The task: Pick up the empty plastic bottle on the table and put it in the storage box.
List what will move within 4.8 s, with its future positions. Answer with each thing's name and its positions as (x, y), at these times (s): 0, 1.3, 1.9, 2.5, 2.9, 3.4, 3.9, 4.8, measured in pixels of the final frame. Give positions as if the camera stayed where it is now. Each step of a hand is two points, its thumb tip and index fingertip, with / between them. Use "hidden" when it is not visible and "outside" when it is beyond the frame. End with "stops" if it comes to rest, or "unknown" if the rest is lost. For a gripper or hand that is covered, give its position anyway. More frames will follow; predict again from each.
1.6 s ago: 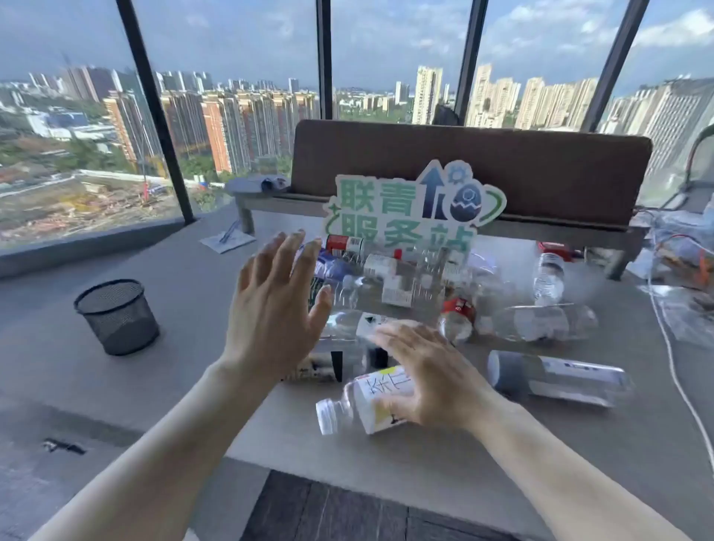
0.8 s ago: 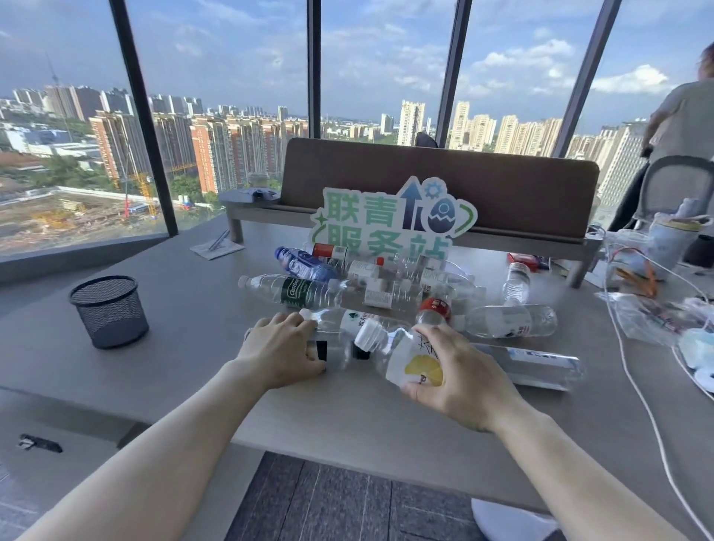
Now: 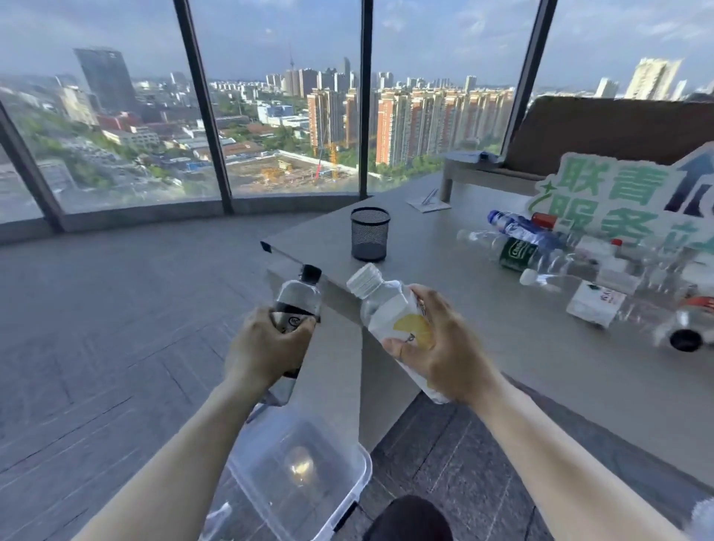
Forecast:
white-capped bottle with lemon label: (402, 329) (316, 503) stops
black-capped bottle with dark label: (290, 329) (285, 440) stops
clear bottle with green label: (511, 251) (511, 251) (511, 251) (511, 251) (509, 260) (394, 252) (275, 396) (267, 475)
clear tapered bottle with white label and cap: (591, 302) (591, 302) (593, 300) (624, 266) (625, 271) (515, 254) (344, 356) (304, 464)
left hand: (310, 318)/(288, 317) (287, 352)/(283, 346) (519, 279)/(510, 264) (519, 249)/(525, 226) (539, 277)/(532, 242) (431, 237)/(400, 235) (282, 361)/(266, 374) (260, 370)/(252, 362)
right hand: (385, 338)/(398, 294) (336, 362)/(341, 342) (608, 315)/(623, 276) (636, 274)/(659, 244) (643, 279)/(672, 248) (520, 260)/(531, 234) (336, 365)/(344, 342) (312, 367)/(319, 352)

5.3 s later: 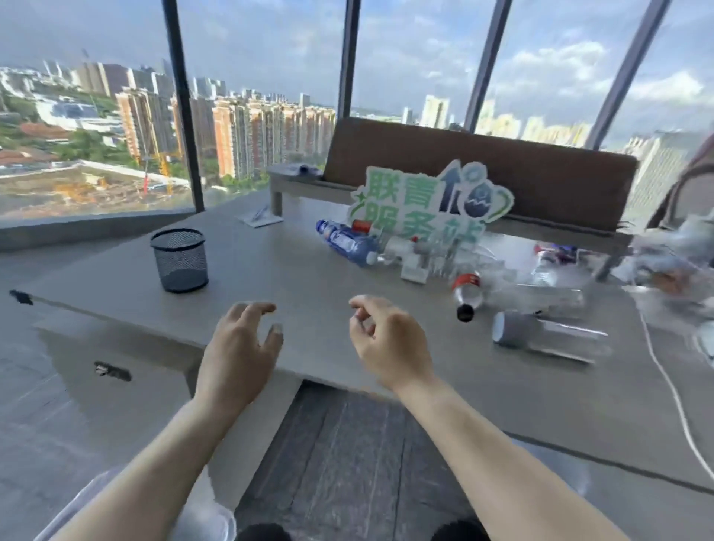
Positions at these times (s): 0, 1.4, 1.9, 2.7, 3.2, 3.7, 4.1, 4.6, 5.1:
cylindrical bottle with wide gray cap: (549, 337) (620, 305) (580, 273) (162, 368) (145, 463) outside stops
water bottle with white label and red lettering: (538, 299) (547, 302) (511, 253) (9, 424) outside hidden hidden hidden hidden
cola bottle with red label and black cap: (466, 288) (466, 288) (466, 288) (466, 288) (466, 288) (466, 288) (466, 288) (457, 274) (481, 285)
left hand: (277, 324)/(273, 305) (555, 317)/(537, 288) (516, 272)/(484, 254) (43, 425)/(10, 441) (7, 528)/outside (12, 493)/(5, 483) (140, 366)/(141, 353) (329, 269)/(328, 261) (402, 268)/(400, 253)
right hand: (353, 319)/(349, 302) (621, 318)/(632, 304) (583, 288)/(592, 268) (129, 404)/(148, 362) (92, 486)/(130, 442) (112, 474)/(133, 439) (201, 358)/(198, 353) (425, 279)/(441, 258) (468, 285)/(495, 263)

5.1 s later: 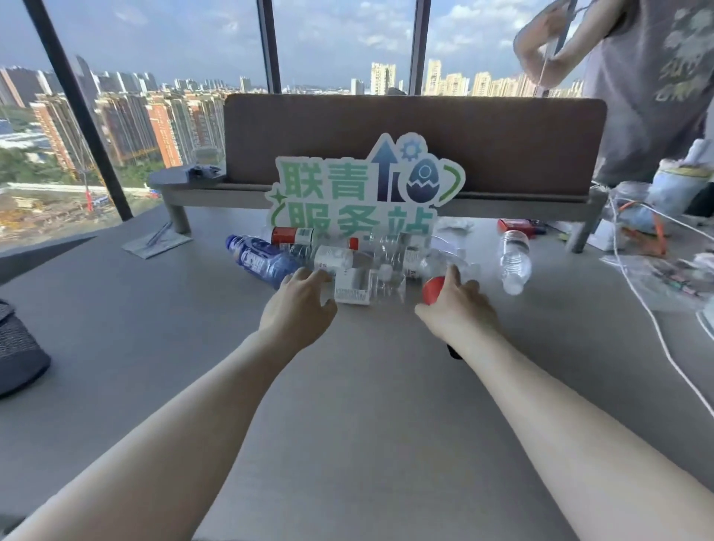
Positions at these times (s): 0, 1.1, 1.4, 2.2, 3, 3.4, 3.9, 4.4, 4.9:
cola bottle with red label and black cap: (442, 296) (326, 303) (30, 431) outside outside stops
clear square bottle with white label: (351, 287) (141, 342) outside outside hidden hidden hidden hidden hidden
water bottle with white label and red lettering: (337, 260) (337, 260) (337, 260) (337, 260) (337, 260) (337, 260) (335, 261) (343, 251) (360, 253)
left hand: (331, 296)/(328, 273) (183, 350)/(130, 339) outside outside outside (149, 353)/(150, 333) (233, 292)/(228, 280) (277, 256)/(240, 246) (287, 265)/(241, 256)
right hand: (423, 305)/(455, 266) (295, 349)/(332, 263) outside outside outside (283, 314)/(287, 274) (326, 274)/(329, 233) (342, 269)/(361, 236) (360, 269)/(378, 234)

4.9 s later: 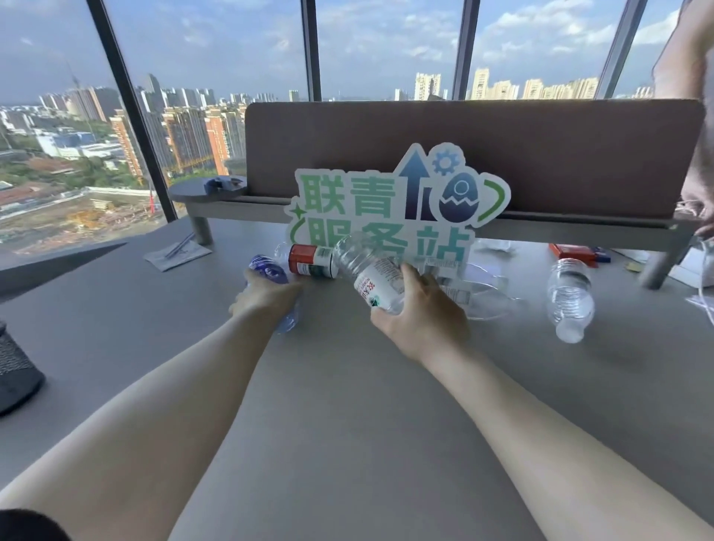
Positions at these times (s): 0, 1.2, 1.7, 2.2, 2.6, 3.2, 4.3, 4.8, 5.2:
blue drink bottle: (274, 290) outside outside outside stops
water bottle with white label and red lettering: (379, 282) outside outside hidden hidden hidden hidden hidden hidden
large water bottle with white label: (474, 299) (474, 299) (474, 299) (474, 299) (474, 299) (452, 292) (528, 306) (269, 394) outside
clear rounded bottle with white cap: hidden hidden hidden hidden hidden hidden (425, 295) (119, 383) outside
left hand: (299, 290)/(252, 276) outside outside outside (76, 476)/(95, 440) (345, 327)/(349, 310) (444, 311)/(423, 275) (136, 399)/(101, 389) outside
right hand: (376, 304)/(401, 262) outside outside outside (248, 417)/(257, 374) (448, 318)/(454, 271) (522, 289)/(540, 285) (208, 399)/(254, 353) outside

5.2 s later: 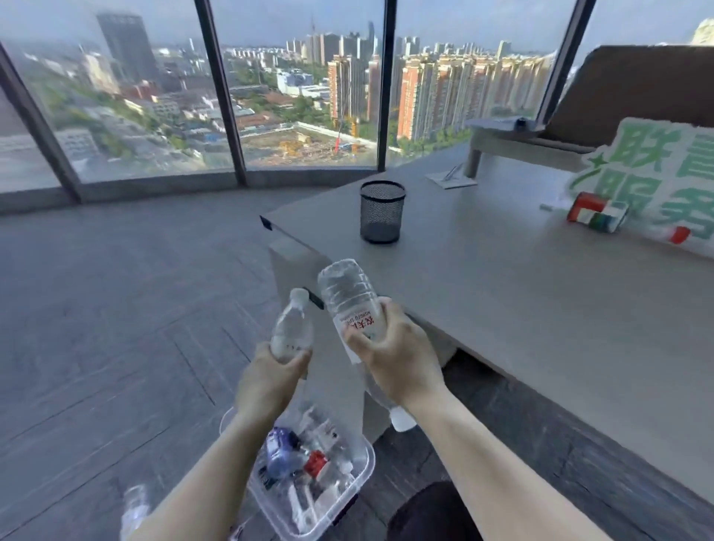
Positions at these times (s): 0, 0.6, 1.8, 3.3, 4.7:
large water bottle with white label: (363, 332) (322, 386) hidden hidden hidden
clear rounded bottle with white cap: (290, 338) (302, 484) stops
water bottle with red cap and red label: (611, 218) (611, 218) (611, 218) (569, 219) (280, 420)
clear ribbed bottle with pale label: outside outside outside outside (335, 347)
left hand: (307, 345)/(285, 353) (261, 419)/(245, 419) (584, 261)/(576, 241) (643, 245)/(643, 210) (319, 437)/(330, 400)
right hand: (346, 324)/(360, 315) (307, 376)/(335, 360) outside outside (340, 371)/(345, 331)

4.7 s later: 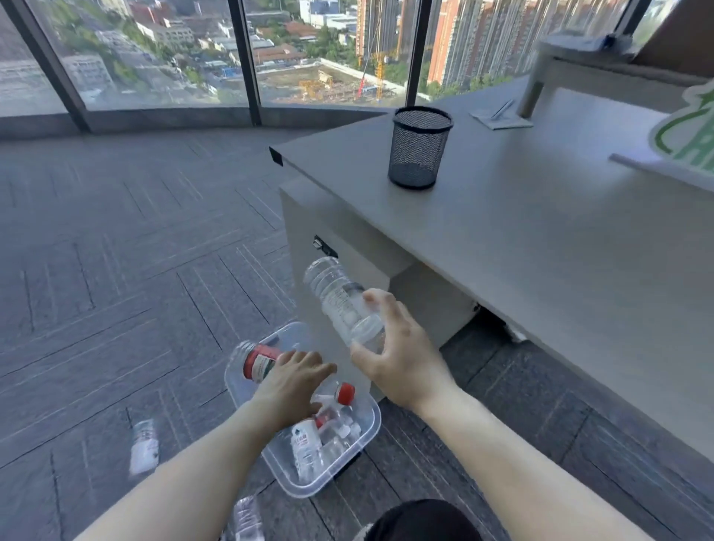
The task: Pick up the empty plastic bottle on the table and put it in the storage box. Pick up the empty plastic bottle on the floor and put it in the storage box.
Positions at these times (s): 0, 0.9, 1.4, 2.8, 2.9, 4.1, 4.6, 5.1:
water bottle with red cap and red label: (284, 374) (258, 394) stops
clear ribbed bottle with pale label: (347, 305) (333, 414) (333, 414) (333, 414) (333, 414) (333, 414) hidden hidden
large bottle with yellow cap and red label: hidden hidden outside outside outside outside (173, 478) (272, 416)
clear water bottle with white label and cap: (248, 521) (248, 521) (248, 521) (248, 521) outside (222, 478) (276, 382) (275, 364)
left hand: (325, 401)/(339, 362) (278, 401)/(280, 387) (260, 447)/(264, 414) outside outside (165, 509)/(125, 513) (180, 443)/(150, 434) (276, 382)/(248, 380)
right hand: (354, 338)/(362, 291) (326, 379)/(333, 350) (320, 426)/(319, 397) (226, 534)/(250, 487) (226, 536)/(258, 488) (208, 489)/(239, 436) (262, 374)/(298, 350) (321, 400)/(323, 397)

